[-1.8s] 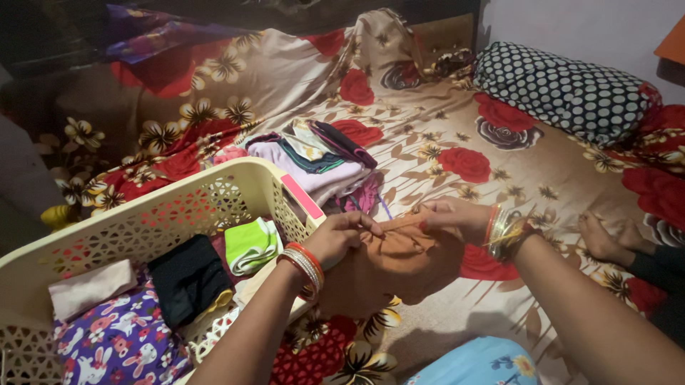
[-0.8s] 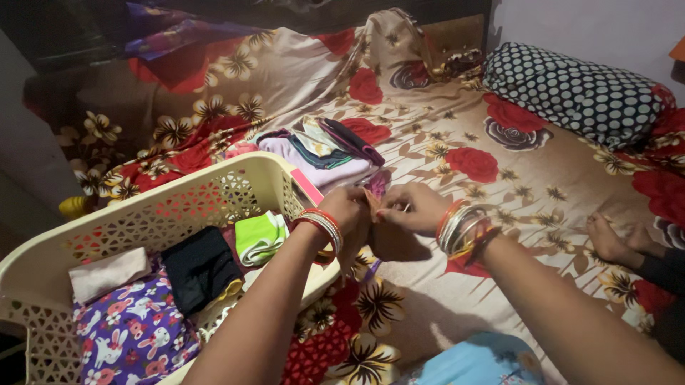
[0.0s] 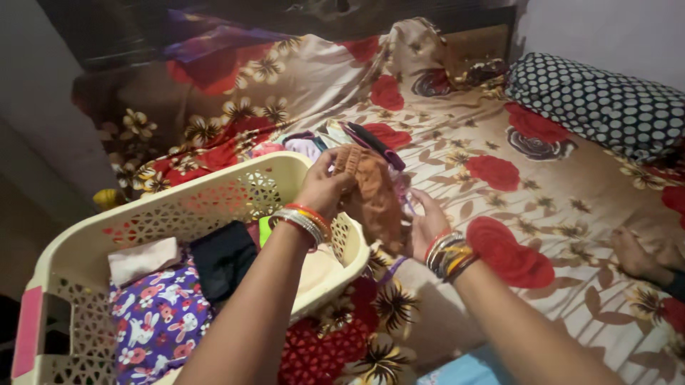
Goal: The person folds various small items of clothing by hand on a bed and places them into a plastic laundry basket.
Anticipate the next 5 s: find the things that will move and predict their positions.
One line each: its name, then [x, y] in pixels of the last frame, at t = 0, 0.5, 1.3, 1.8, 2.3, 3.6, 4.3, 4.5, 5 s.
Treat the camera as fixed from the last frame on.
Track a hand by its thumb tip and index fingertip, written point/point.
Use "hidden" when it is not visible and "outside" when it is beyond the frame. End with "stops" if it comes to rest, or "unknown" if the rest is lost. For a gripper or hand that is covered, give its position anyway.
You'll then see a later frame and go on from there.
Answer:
brown small garment: [376, 198] [322, 224] [309, 276] [320, 274] [317, 269] [302, 268] stops
pink small garment: [402, 192] [402, 192] [402, 192] [402, 192] [402, 192] [397, 195] [409, 218] [404, 226] [446, 255]
left hand: [353, 176]/[351, 154] [294, 232]/[277, 225] [290, 259]/[290, 249] [301, 296]/[300, 262] [301, 290]/[298, 251] [416, 221]/[400, 202] [414, 254]/[414, 250] [415, 261]/[420, 252] [425, 256]/[431, 221]
right hand: [411, 188]/[381, 204] [345, 211]/[357, 185] [324, 280]/[310, 254] [347, 274]/[328, 242] [332, 257]/[326, 239] [424, 233]/[425, 212] [425, 281]/[418, 255] [432, 281]/[425, 259] [463, 259]/[438, 264]

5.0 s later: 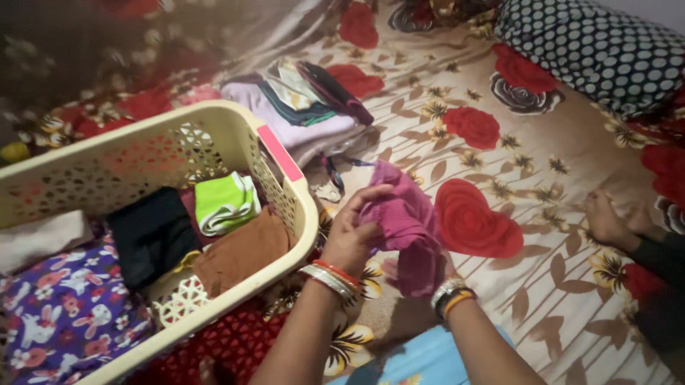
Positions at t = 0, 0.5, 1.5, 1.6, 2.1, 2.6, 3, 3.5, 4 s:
pink small garment: [407, 227] [389, 267] [393, 269] [393, 269] [389, 267] [392, 273] [395, 275] [397, 262] [371, 200]
left hand: [379, 234]/[388, 194] [345, 291]/[330, 279] [345, 255]/[339, 253] [344, 249]/[334, 249] [336, 258]/[329, 261] [343, 289]/[327, 268] [356, 278]/[343, 273] [355, 250]/[342, 241] [344, 190]/[356, 201]
right hand: [426, 229]/[399, 233] [429, 244]/[438, 237] [448, 254]/[455, 247] [453, 247]/[456, 240] [445, 224]/[439, 227] [432, 271]/[447, 261] [426, 275]/[436, 262] [438, 257]/[439, 237] [372, 232]/[376, 188]

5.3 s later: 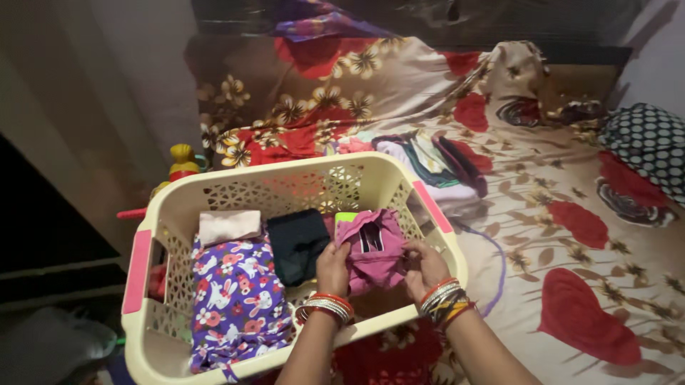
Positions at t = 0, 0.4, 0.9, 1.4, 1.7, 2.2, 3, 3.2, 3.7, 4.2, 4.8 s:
brown small garment: [380, 301] [380, 301] [380, 301] [380, 301] [380, 301] [384, 263] [343, 249] [343, 249] [362, 244] [363, 234] [374, 244]
pink small garment: [371, 249] [364, 251] [352, 247] [315, 247] [286, 249] [311, 255] [341, 262] [346, 252] [310, 252] [320, 263] [309, 259]
left hand: [346, 244]/[346, 252] [333, 243]/[341, 254] [336, 244]/[348, 251] [309, 253]/[297, 253] [281, 255]/[262, 262] [297, 260]/[291, 259] [328, 272]/[319, 263] [337, 262]/[337, 248] [310, 265]/[280, 251] [320, 276]/[301, 281] [311, 267]/[296, 272]
right hand: [407, 244]/[410, 244] [397, 252]/[398, 253] [362, 273]/[361, 253] [394, 248]/[401, 241] [401, 246]/[398, 247] [341, 253]/[338, 259] [364, 263]/[363, 246] [374, 253]/[366, 244] [351, 285]/[362, 263] [366, 289]/[364, 263] [372, 266]/[378, 255]

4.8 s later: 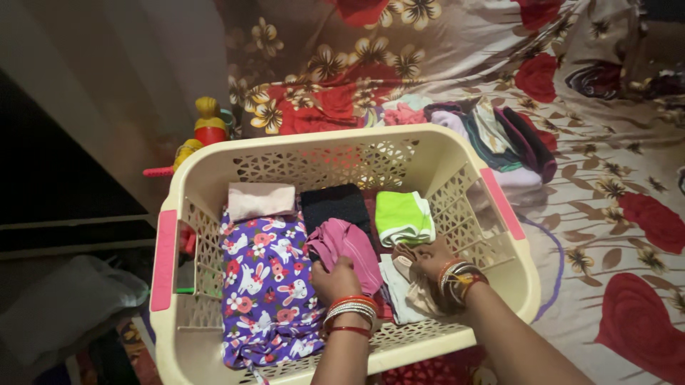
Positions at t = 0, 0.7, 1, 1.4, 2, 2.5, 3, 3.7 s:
brown small garment: [441, 262] [514, 265] [585, 249] [569, 270] [479, 258] [467, 284] [527, 312] [527, 312]
pink small garment: [346, 252] [406, 225] [442, 286] [417, 275] [417, 307] hidden hidden hidden
beige small garment: [415, 280] [452, 260] [475, 242] [446, 255] [413, 271] hidden hidden hidden
left hand: [347, 261]/[329, 262] [408, 257]/[399, 236] [423, 320]/[436, 292] [418, 308]/[424, 281] [423, 269]/[402, 243] [421, 299]/[428, 280] [467, 272]/[468, 258] [540, 266]/[538, 240]
right hand: [410, 260]/[417, 247] [453, 246]/[459, 235] [500, 226]/[515, 212] [446, 248]/[454, 238] [430, 257]/[419, 263] [441, 242]/[436, 257] [457, 235]/[447, 228] [533, 236]/[521, 225]

